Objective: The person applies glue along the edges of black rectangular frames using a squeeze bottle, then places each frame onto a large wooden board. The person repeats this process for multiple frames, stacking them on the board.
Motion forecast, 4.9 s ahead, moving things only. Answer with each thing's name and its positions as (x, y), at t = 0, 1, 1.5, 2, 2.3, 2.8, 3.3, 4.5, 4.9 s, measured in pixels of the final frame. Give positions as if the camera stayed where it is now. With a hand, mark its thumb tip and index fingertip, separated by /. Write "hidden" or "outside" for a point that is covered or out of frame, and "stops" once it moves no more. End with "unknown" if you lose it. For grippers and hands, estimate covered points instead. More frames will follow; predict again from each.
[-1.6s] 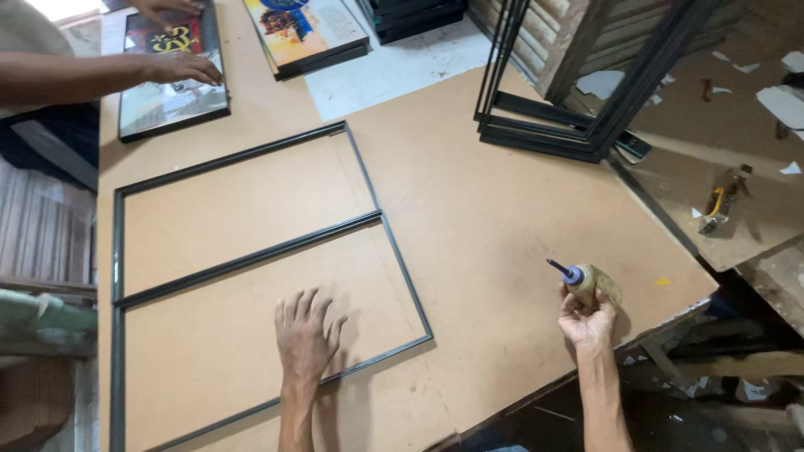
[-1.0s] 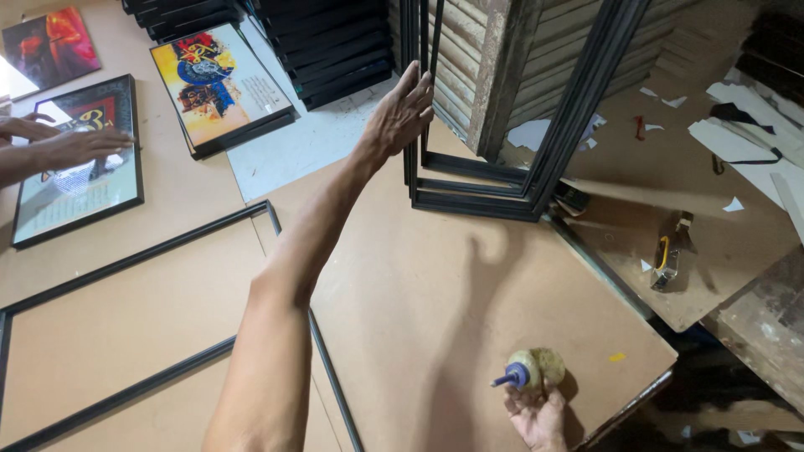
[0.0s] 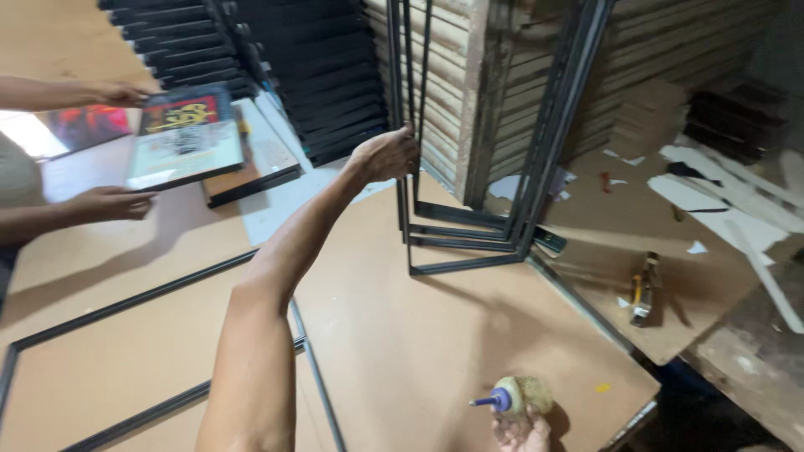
yellowish glue squeeze bottle with purple nozzle: (520, 397) (565, 374) (509, 393) (436, 418) outside outside outside outside (315, 406)
black rectangular frame: (490, 126) outside outside outside outside outside outside outside outside
left hand: (403, 168)/(408, 161) outside outside outside outside outside outside outside outside
right hand: (528, 390)/(503, 378) (608, 403)/(590, 394) (630, 440)/(620, 420) (453, 441)/(453, 405) outside outside outside outside (305, 411)/(301, 396)

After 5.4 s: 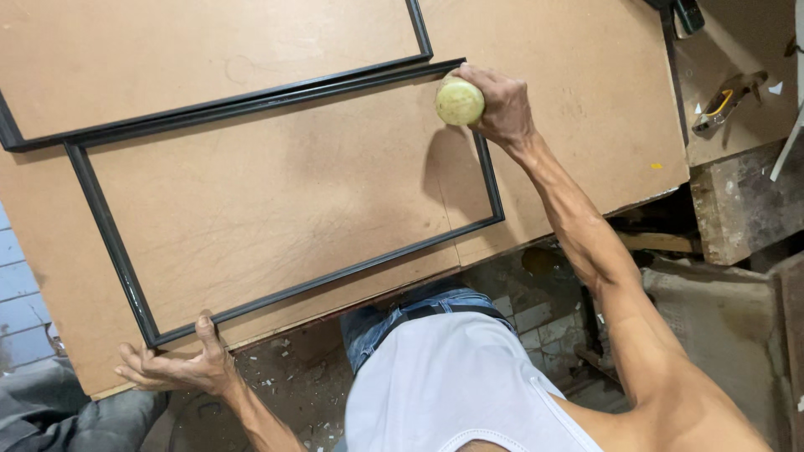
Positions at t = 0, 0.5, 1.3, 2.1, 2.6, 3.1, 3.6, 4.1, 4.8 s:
yellowish glue squeeze bottle with purple nozzle: (460, 102) (491, 249) (132, 266) (487, 193) (634, 147) (477, 149) (426, 154) (523, 130) (555, 144)
black rectangular frame: (291, 197) (286, 196) (291, 208) (303, 190) (289, 199) (323, 184) (318, 210) (296, 181) (283, 134)
left hand: (206, 316)/(150, 339) (208, 316)/(153, 340) (242, 300)/(141, 328) (232, 312)/(134, 340) (273, 301)/(232, 294) (294, 276)/(291, 269) (276, 271)/(275, 268) (263, 260)/(260, 248) (273, 226)/(251, 218)
right hand: (447, 112)/(459, 77) (488, 253)/(487, 220) (156, 273)/(130, 256) (483, 206)/(478, 190) (636, 156)/(621, 141) (495, 157)/(469, 135) (450, 168)/(417, 144) (545, 138)/(506, 129) (578, 152)/(539, 140)

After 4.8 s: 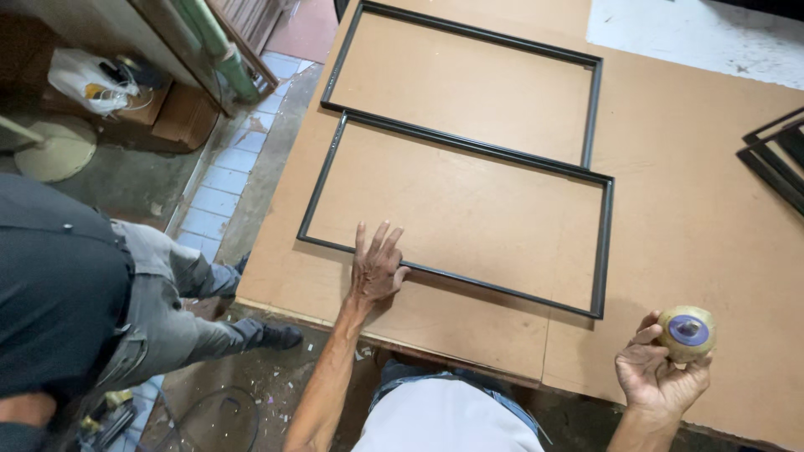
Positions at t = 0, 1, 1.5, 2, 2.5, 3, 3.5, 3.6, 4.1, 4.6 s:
yellowish glue squeeze bottle with purple nozzle: (686, 333) (717, 409) (692, 372) (679, 386) outside (771, 355) (463, 229) (426, 222) (383, 239) (394, 195)
black rectangular frame: (460, 211) (477, 133) stops
black rectangular frame: hidden outside outside (698, 157) (509, 153) (468, 263) (483, 236) (480, 235) (480, 239) (478, 247)
left hand: (407, 272)/(397, 258) (503, 193)/(501, 169) outside unknown
right hand: (710, 350)/(668, 322) (747, 428)/(714, 391) (707, 380)/(685, 363) (689, 395)/(673, 381) outside/(756, 439) (779, 364)/(761, 336) (454, 244)/(455, 225) (421, 239)/(421, 220) (379, 249)/(380, 238) (388, 205)/(390, 186)

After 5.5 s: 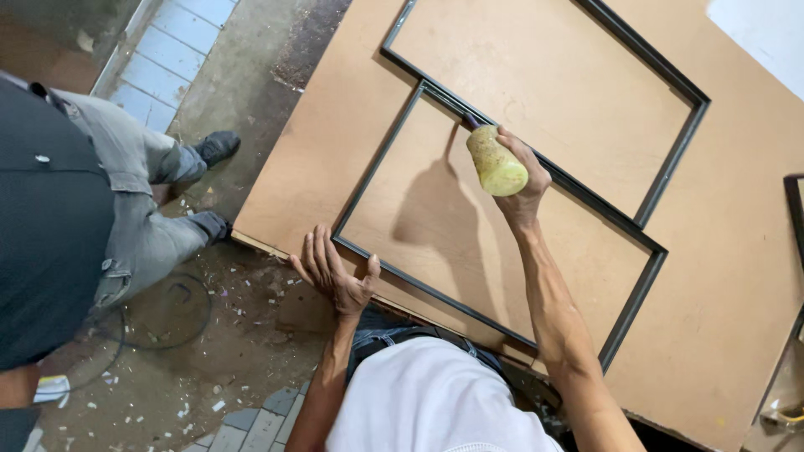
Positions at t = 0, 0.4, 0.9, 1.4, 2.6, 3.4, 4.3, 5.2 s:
yellowish glue squeeze bottle with purple nozzle: (495, 159) (644, 252) (655, 277) (600, 404) (618, 335) (503, 287) (533, 320) (687, 397)
black rectangular frame: (499, 229) (495, 236) (465, 234) (456, 224) (465, 231) (490, 248) (509, 261) (502, 224)
left hand: (375, 255)/(325, 229) (362, 254)/(314, 229) (348, 251)/(303, 230) (345, 258)/(298, 233) (349, 260)/(302, 236) (363, 267)/(310, 238) (385, 283)/(334, 246) (414, 281)/(412, 262)
right hand: (479, 160)/(501, 135) (635, 240)/(651, 232) (649, 266)/(672, 262) (594, 397)/(618, 383) (605, 327)/(627, 314) (505, 302)/(506, 275) (520, 324)/(530, 306) (702, 407)/(685, 377)

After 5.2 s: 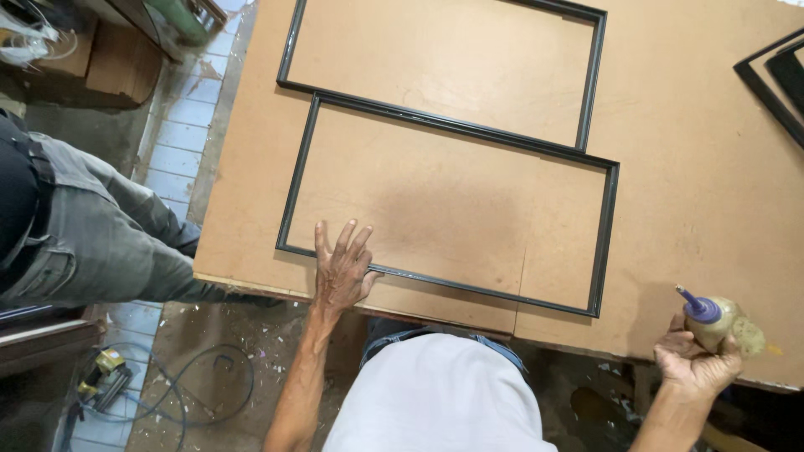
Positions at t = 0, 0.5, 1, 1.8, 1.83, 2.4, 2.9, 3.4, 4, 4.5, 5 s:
yellowish glue squeeze bottle with purple nozzle: (721, 325) (703, 332) (660, 337) (651, 307) (648, 306) (692, 335) outside (630, 348) (615, 281) (407, 194) (326, 190)
black rectangular frame: (450, 202) (447, 141) (437, 86) stops
black rectangular frame: hidden hidden outside outside outside outside (430, 252) (386, 229) (403, 206) (424, 201) (399, 205)
left hand: (378, 278)/(367, 260) (379, 207)/(364, 194) (479, 176)/(477, 153) outside outside (693, 113)/(688, 101) (454, 345)/(451, 328) (427, 329)/(425, 308) (431, 310)/(425, 293) (325, 251)/(275, 240) (302, 245)/(255, 238)
right hand: (739, 331)/(714, 305) (719, 339)/(703, 313) (675, 344)/(655, 317) (668, 314)/(651, 293) (664, 313)/(649, 294) (703, 343)/(690, 325) (795, 387)/(782, 366) (652, 352)/(629, 331) (596, 291)/(594, 265) (392, 215)/(399, 170) (317, 202)/(319, 176)

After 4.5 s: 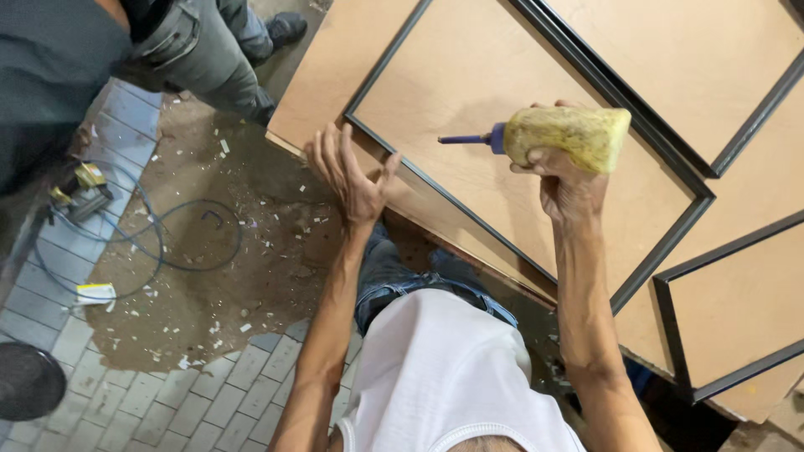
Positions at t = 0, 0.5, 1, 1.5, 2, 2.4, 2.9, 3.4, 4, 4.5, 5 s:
yellowish glue squeeze bottle with purple nozzle: (560, 138) (453, 92) (438, 110) (493, 29) outside (514, 3) (645, 129) (757, 237) (638, 253) (584, 343) (594, 278)
black rectangular frame: (528, 144) (511, 140) (515, 144) (515, 144) (519, 146) (519, 146) (511, 155) (474, 152) (467, 150) (466, 139) (479, 143)
left hand: (409, 159)/(360, 125) (391, 143)/(341, 115) (391, 148)/(341, 119) (385, 150)/(338, 120) (385, 150)/(339, 120) (384, 147)/(335, 116) (375, 150)/(324, 117) (356, 148)/(308, 119) (354, 149)/(306, 125) (352, 151)/(305, 126) (367, 153)/(320, 126)
right hand: (534, 156)/(560, 105) (438, 102)/(448, 71) (422, 124)/(436, 91) (474, 35)/(491, 11) outside (496, 3)/outside (620, 122)/(660, 102) (740, 218)/(755, 221) (624, 250)/(664, 233) (575, 339)/(603, 324) (588, 287)/(603, 260)

